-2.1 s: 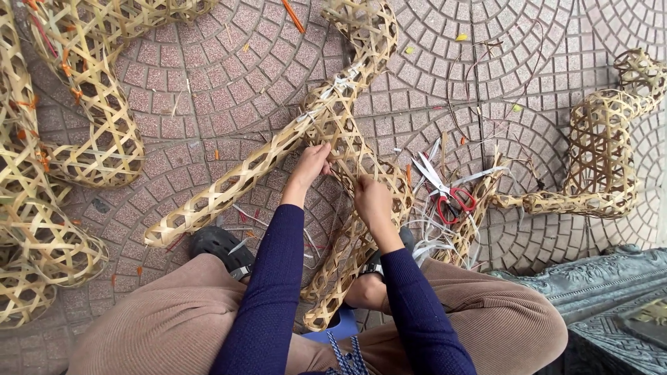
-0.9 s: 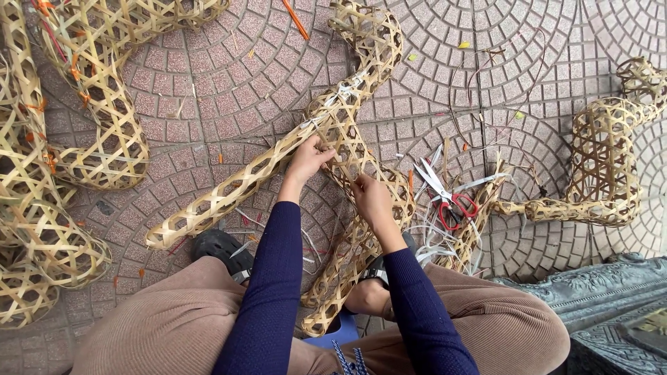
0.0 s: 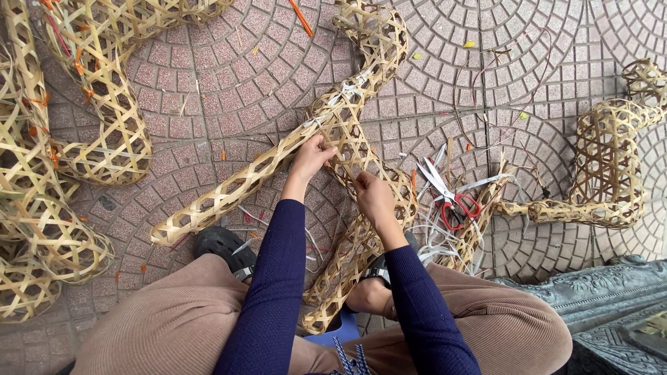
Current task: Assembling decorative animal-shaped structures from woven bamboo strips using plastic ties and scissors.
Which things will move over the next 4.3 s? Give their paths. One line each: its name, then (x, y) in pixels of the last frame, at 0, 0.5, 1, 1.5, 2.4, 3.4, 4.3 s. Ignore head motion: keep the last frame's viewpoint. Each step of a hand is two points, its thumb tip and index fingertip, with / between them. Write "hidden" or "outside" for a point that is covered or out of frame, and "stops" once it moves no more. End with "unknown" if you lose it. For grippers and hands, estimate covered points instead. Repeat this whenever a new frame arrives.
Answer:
woven bamboo animal frame with white ties: (354, 153) (356, 154) (356, 152) (358, 172) (361, 83) (261, 65) (338, 136)
left hand: (337, 151)/(329, 150) (338, 149)/(331, 149) (334, 142)/(332, 151) (359, 206)/(346, 194) (275, 232)/(274, 174) (181, 194)/(189, 161) (471, 212)/(497, 208)
right hand: (351, 185)/(353, 188) (347, 177)/(348, 181) (352, 176)/(352, 177) (430, 209)/(427, 209) (365, 305)/(379, 235) (474, 200)/(479, 205) (459, 203)/(456, 195)

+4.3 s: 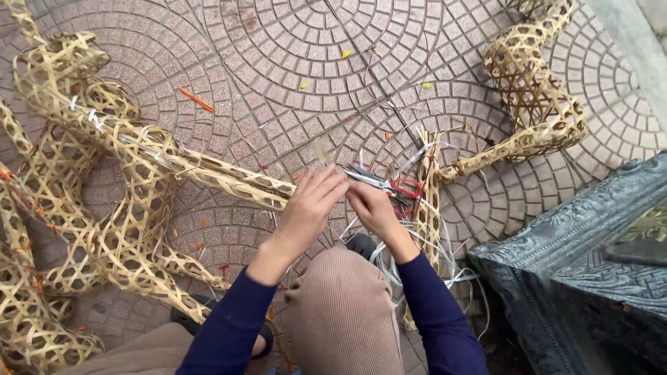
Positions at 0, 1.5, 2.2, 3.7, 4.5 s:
woven bamboo animal frame with white ties: (148, 187) (116, 202) (123, 232) (162, 256) (147, 260)
left hand: (332, 199)/(350, 186) (166, 199)/(162, 194) (168, 200)/(171, 198) (196, 241)/(199, 258) (185, 246)/(190, 265)
right hand: (346, 193)/(339, 187) (286, 293)/(279, 291) (234, 304)/(238, 301) (207, 269)/(205, 250) (192, 251)/(195, 226)

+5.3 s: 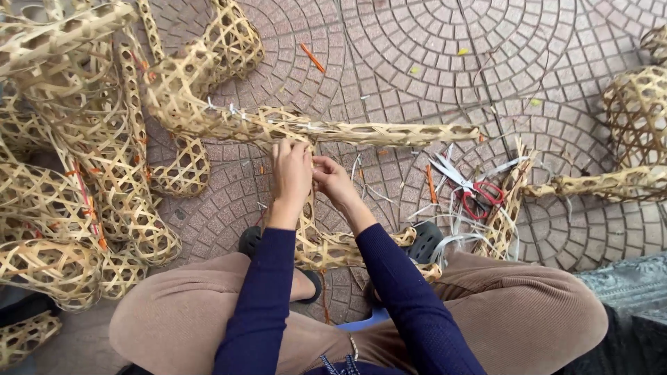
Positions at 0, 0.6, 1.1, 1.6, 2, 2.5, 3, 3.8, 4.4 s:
left hand: (305, 153)/(308, 148) (307, 150)/(306, 147) (305, 150)/(304, 152) (304, 151)/(303, 153) (307, 151)/(302, 147) (306, 150)/(306, 150) (309, 151)/(306, 153) (310, 150)/(309, 152) (303, 133)/(306, 143)
right hand: (309, 170)/(309, 158) (309, 171)/(314, 155) (309, 172)/(307, 158) (309, 171)/(308, 158) (309, 167)/(308, 157) (307, 165)/(308, 155) (307, 163)/(310, 158) (310, 160)/(314, 159) (318, 281)/(321, 278)

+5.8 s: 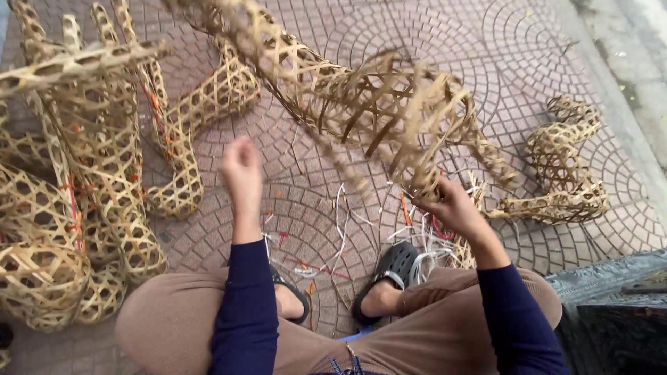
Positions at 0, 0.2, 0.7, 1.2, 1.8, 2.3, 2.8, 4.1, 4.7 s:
woven bamboo animal frame with white ties: (349, 104) (341, 116) (348, 151) (327, 154) (326, 155) (337, 152) (329, 156) (346, 150) (346, 151)
left hand: (254, 150)/(247, 139) (311, 184)/(293, 171) (296, 192)/(286, 181) (278, 195)/(265, 187) (279, 194)/(264, 185) (288, 191)/(272, 182) (287, 197)/(268, 183) (367, 211)/(357, 196) (359, 212)/(351, 196)
right hand: (412, 202)/(415, 184) (403, 204)/(411, 196) (368, 195)/(372, 181) (362, 197)/(374, 177) (369, 202)/(374, 194) (374, 193)/(378, 182) (372, 210)/(374, 202) (342, 242)/(353, 236) (347, 243)/(356, 235)

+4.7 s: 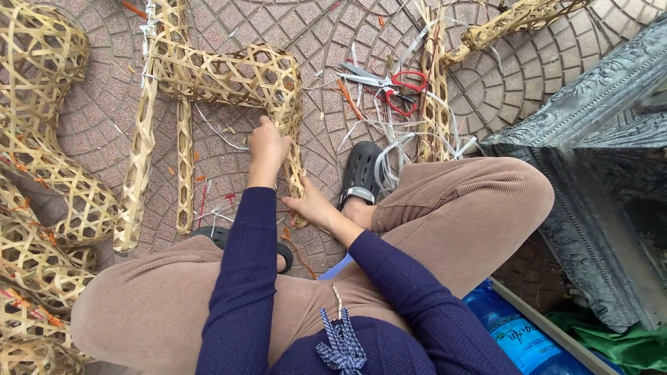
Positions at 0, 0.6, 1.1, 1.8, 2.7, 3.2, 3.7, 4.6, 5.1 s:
woven bamboo animal frame with white ties: (224, 78) (218, 80) (228, 86) (235, 82) (238, 85) stops
white plastic tie strip: (217, 133) (217, 133) (217, 133) (167, 129) (309, 159) (301, 161) (300, 159) (302, 147) (304, 153)
left hand: (289, 144)/(271, 128) (281, 133)/(270, 122) (253, 137)/(242, 130) (284, 140)/(273, 124) (297, 155)/(291, 133) (298, 152)/(290, 134) (300, 154)/(291, 133) (300, 154)/(287, 133) (279, 149)/(278, 146)
right hand: (282, 201)/(294, 177) (286, 195)/(297, 180) (210, 152)/(203, 155) (185, 156)/(188, 153) (317, 163)/(322, 165) (307, 166)/(314, 169) (305, 167)/(311, 170) (303, 152)/(306, 157) (299, 158)/(305, 147)

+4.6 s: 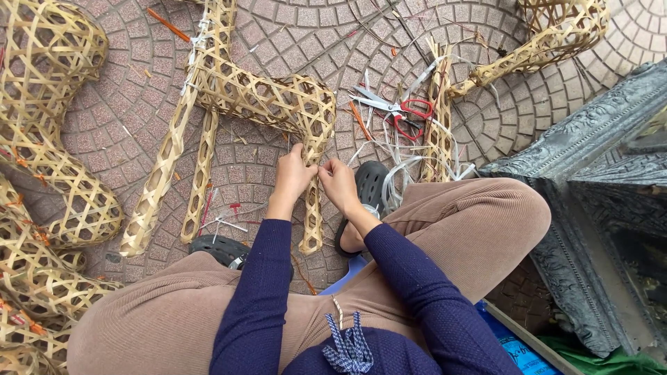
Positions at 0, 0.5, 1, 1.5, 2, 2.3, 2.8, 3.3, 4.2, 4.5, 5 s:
woven bamboo animal frame with white ties: (261, 101) (263, 101) (262, 100) (258, 100) (257, 101) (257, 102) (258, 107) (268, 112) (272, 120) stops
white plastic tie strip: (321, 165) (322, 170) (325, 170) (317, 168) (312, 169) (311, 172) (291, 158) (300, 172) (309, 168) (313, 169) (298, 180)
left hand: (318, 171)/(306, 149) (296, 164)/(294, 161) (309, 165)/(307, 160) (310, 166)/(309, 157) (309, 170)/(307, 163) (308, 167)/(305, 162) (281, 161)/(283, 157) (285, 166)/(287, 162) (324, 178)/(327, 170) (319, 177)/(318, 172) (319, 181)/(311, 176)
right hand: (320, 170)/(322, 174) (316, 174)/(321, 165) (320, 171)/(320, 167) (314, 171)/(312, 167) (309, 171)/(310, 170) (297, 180)/(312, 171) (300, 190)/(313, 178) (332, 189)/(334, 187) (305, 168)/(316, 168) (319, 173)/(309, 164) (313, 187)/(320, 183)

